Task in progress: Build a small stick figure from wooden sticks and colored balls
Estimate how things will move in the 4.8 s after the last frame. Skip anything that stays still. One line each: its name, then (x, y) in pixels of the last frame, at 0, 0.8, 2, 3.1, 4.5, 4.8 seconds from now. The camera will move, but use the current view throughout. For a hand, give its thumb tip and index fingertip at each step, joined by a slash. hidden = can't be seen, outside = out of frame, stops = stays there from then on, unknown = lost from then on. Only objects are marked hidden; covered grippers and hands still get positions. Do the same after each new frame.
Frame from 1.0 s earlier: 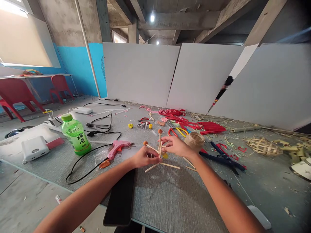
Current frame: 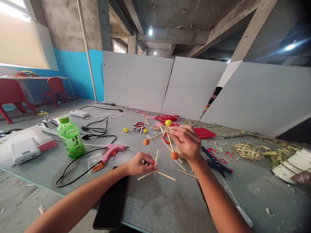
stick figure with yellow and orange balls: (165, 133) (156, 141) (158, 141) (158, 143) (157, 143) (158, 140)
wooden stick tripod stand: (155, 170) (155, 169) (154, 167) (154, 165) stops
left hand: (158, 169)/(156, 170) (158, 167)/(159, 167) (157, 164)/(158, 165) stops
right hand: (171, 133)/(169, 132) (162, 141)/(160, 141) (162, 141)/(161, 140) (162, 142)/(160, 139) (159, 140)/(158, 139) (160, 138)/(159, 132)

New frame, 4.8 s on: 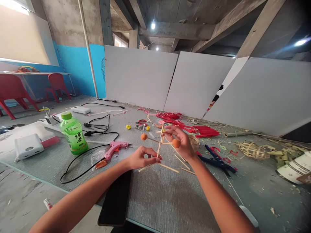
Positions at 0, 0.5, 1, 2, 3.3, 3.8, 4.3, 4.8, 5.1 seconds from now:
stick figure with yellow and orange balls: (162, 138) (171, 138) (172, 139) (156, 151) (167, 154) (166, 153) (168, 153) stops
wooden stick tripod stand: (157, 162) (157, 166) (158, 169) (158, 165) (158, 164) (158, 165) (157, 166) stops
left hand: (160, 160)/(162, 162) (161, 165)/(161, 165) (162, 168)/(162, 169) (161, 164)/(162, 165) (160, 164)/(162, 164) (160, 165)/(162, 164) (160, 166)/(158, 169) (159, 167)/(158, 169) (159, 167)/(159, 164)
right hand: (165, 136)/(164, 130) (173, 128)/(168, 131) (173, 133)/(173, 133) (164, 141)/(161, 141) (167, 138)/(163, 138) (166, 138)/(163, 137) (168, 137)/(165, 137) stops

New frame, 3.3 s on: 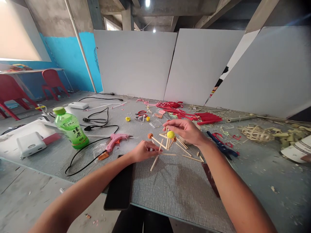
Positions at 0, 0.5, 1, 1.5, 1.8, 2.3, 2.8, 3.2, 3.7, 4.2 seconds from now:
stick figure with yellow and orange balls: (167, 142) (166, 142) (168, 142) (170, 142) (171, 142) (159, 135) (162, 140) (159, 141) (159, 143) (161, 145)
left hand: (161, 153)/(163, 153) (161, 153)/(163, 153) (161, 155)/(160, 158) (161, 155)/(160, 157) (160, 155)/(160, 153) (148, 131)/(154, 132) (161, 150)/(161, 142) (160, 147)/(161, 144) (160, 152)/(161, 148) (160, 154)/(162, 153)
right hand: (166, 127)/(162, 127) (166, 127)/(162, 126) (167, 126)/(164, 126) (169, 126)/(165, 125) (169, 125)/(165, 125) (168, 124)/(167, 125) (163, 130)/(163, 130) (162, 131)/(161, 131) (161, 134)/(160, 134) (164, 138)/(162, 136)

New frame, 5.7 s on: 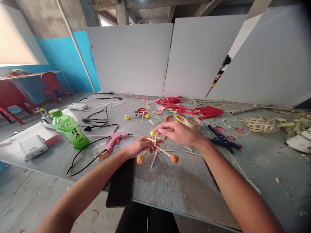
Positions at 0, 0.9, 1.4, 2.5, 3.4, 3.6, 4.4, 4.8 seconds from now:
stick figure with yellow and orange balls: (155, 142) (156, 144) (153, 142) (154, 142) (162, 131) (159, 132) stops
left hand: (156, 143)/(163, 145) (159, 145)/(165, 150) (157, 141)/(163, 146) (148, 133)/(151, 145) (159, 145)/(158, 147) (159, 145)/(157, 148) stops
right hand: (158, 130)/(153, 132) (153, 137)/(152, 135) (157, 126)/(153, 126) (162, 140)/(162, 140) (161, 126)/(161, 129) (160, 128)/(160, 130) stops

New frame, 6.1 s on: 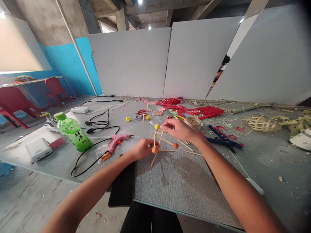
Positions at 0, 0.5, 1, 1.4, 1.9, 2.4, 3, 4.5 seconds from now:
stick figure with yellow and orange balls: (158, 134) (161, 134) (161, 134) (161, 138) (162, 138) (163, 137) (165, 139) (164, 140)
left hand: (159, 146)/(158, 150) (159, 146)/(157, 150) (156, 158)/(159, 146) (148, 133)/(157, 134) (152, 134)/(158, 134) (151, 134)/(159, 135) (151, 133)/(159, 139) (152, 137)/(157, 146)
right hand: (161, 127)/(163, 131) (157, 131)/(164, 137) (157, 131)/(165, 140) (157, 131)/(163, 139) (156, 128)/(159, 134) (157, 128)/(161, 134) (166, 119)/(166, 125) (176, 141)/(164, 146)

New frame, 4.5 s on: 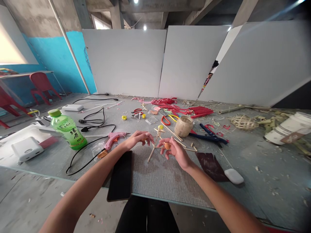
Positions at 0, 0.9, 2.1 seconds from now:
left hand: (149, 134)/(153, 142) (142, 125)/(156, 138) (146, 141)/(146, 140)
right hand: (171, 137)/(160, 143) (175, 134)/(160, 140) (177, 133)/(167, 138)

